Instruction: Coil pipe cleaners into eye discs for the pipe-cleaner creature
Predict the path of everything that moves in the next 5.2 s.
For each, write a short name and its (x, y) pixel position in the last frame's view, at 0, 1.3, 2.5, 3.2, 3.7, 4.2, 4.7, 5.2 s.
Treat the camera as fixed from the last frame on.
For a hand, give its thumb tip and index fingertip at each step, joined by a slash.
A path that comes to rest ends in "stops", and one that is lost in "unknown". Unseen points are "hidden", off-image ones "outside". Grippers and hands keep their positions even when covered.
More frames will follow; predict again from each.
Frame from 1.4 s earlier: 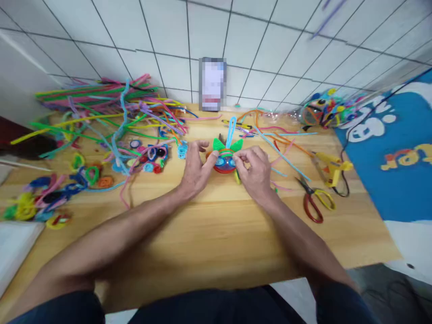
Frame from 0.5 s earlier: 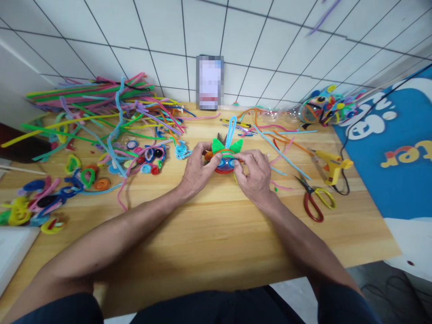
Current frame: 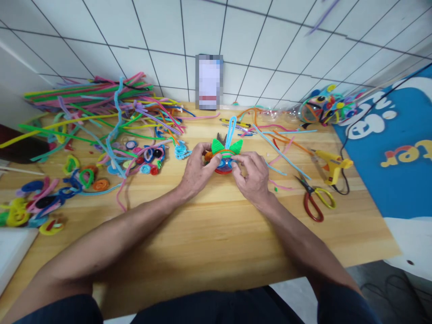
yellow hot glue gun: (335, 163) (335, 163) (341, 146) (270, 173) (270, 171) (263, 173) stops
left hand: (219, 155)/(215, 151) (230, 171)/(220, 153) (232, 175)/(221, 152) (233, 174)/(225, 155) stops
right hand: (235, 163)/(232, 160) (242, 160)/(240, 163) (323, 156)/(318, 155) (262, 183)/(259, 176) (261, 181)/(257, 172) (255, 183)/(254, 174) stops

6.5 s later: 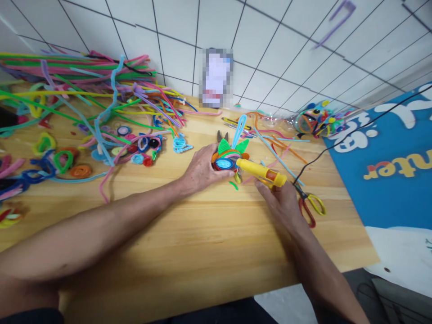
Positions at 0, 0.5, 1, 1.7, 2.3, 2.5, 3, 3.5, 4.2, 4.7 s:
yellow hot glue gun: (263, 173) (266, 173) (269, 172) (270, 172) (340, 158) (338, 161) (333, 169) stops
short green pipe-cleaner piece: (234, 184) (234, 184) (234, 184) (234, 184) (234, 184) (234, 184) (234, 184) (232, 187) (234, 154) (231, 153)
left hand: (234, 173)/(227, 152) (234, 172)/(227, 151) (233, 172)/(226, 152) (233, 173)/(226, 153) (233, 170)/(226, 155) (233, 170)/(225, 156) (234, 170)/(224, 157) (233, 169)/(223, 156) (231, 170)/(226, 150) (227, 157)/(227, 155)
right hand: (256, 183)/(256, 174) (258, 182)/(258, 175) (262, 182)/(261, 176) (263, 182)/(263, 178) (329, 163)/(328, 166) unknown

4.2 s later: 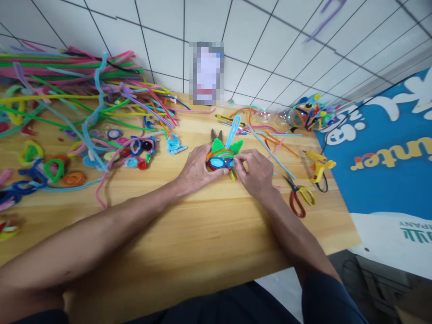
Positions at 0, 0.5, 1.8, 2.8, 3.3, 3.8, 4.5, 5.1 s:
left hand: (226, 170)/(220, 150) (221, 157)/(221, 154) stops
right hand: (236, 159)/(233, 160) (235, 159)/(233, 161) (237, 165)/(232, 161) (236, 165)/(231, 160) (236, 166)/(229, 159) (232, 168)/(227, 157) (231, 169)/(228, 158) (236, 166)/(233, 158)

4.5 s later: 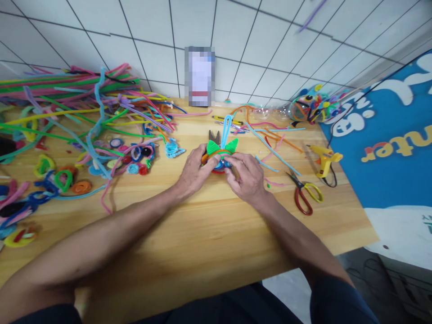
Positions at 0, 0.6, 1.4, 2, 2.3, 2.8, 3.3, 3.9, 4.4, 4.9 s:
left hand: (218, 156)/(213, 158) (219, 157)/(217, 153) (214, 155)/(214, 148) (222, 166)/(208, 139) (198, 146)/(202, 138) (193, 150)/(196, 135) (239, 222)/(224, 217) (225, 210)/(222, 205) (224, 211)/(223, 200) (230, 215)/(220, 203)
right hand: (229, 169)/(224, 159) (233, 165)/(230, 158) (235, 165)/(232, 157) (247, 156)/(241, 152) (270, 157)/(263, 153) (274, 158)/(272, 168) (278, 157)/(272, 164) (219, 196)/(219, 200) (217, 195)/(216, 198) (222, 195)/(220, 199)

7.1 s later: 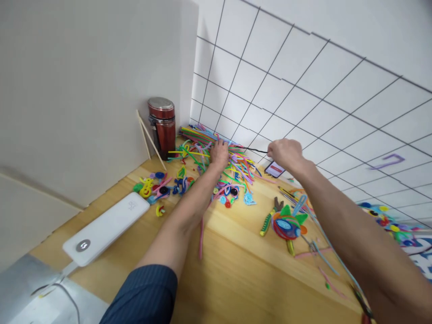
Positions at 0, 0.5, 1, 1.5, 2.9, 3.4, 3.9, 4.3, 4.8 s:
black pipe cleaner: (251, 149) (275, 184) (245, 195) stops
left hand: (227, 152)/(228, 147) (228, 154)/(227, 148) (229, 150)/(231, 148) (231, 149)/(230, 150) (212, 139)/(213, 138) (214, 138)/(211, 137) (215, 137)/(212, 137) (214, 136)/(212, 137) (212, 134)/(213, 136)
right hand: (270, 152)/(271, 155) (293, 199)/(288, 200) (257, 167)/(256, 168) (229, 140)/(229, 145) (231, 152)/(226, 152) (231, 150)/(228, 148) (231, 141)/(229, 140) (240, 142)/(235, 140) (251, 238)/(246, 236)

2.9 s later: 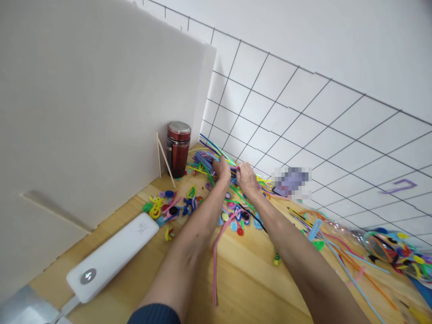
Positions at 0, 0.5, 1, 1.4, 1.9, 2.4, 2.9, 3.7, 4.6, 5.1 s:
black pipe cleaner: (252, 214) (252, 214) (252, 214) (252, 214) (252, 214) (250, 212) (268, 236) outside outside outside
right hand: (239, 171)/(235, 170) (240, 169)/(236, 166) (240, 160)/(238, 158) (249, 162)/(244, 160) (267, 270)/(262, 267) (267, 232)/(262, 235) (299, 272)/(286, 268) outside outside outside

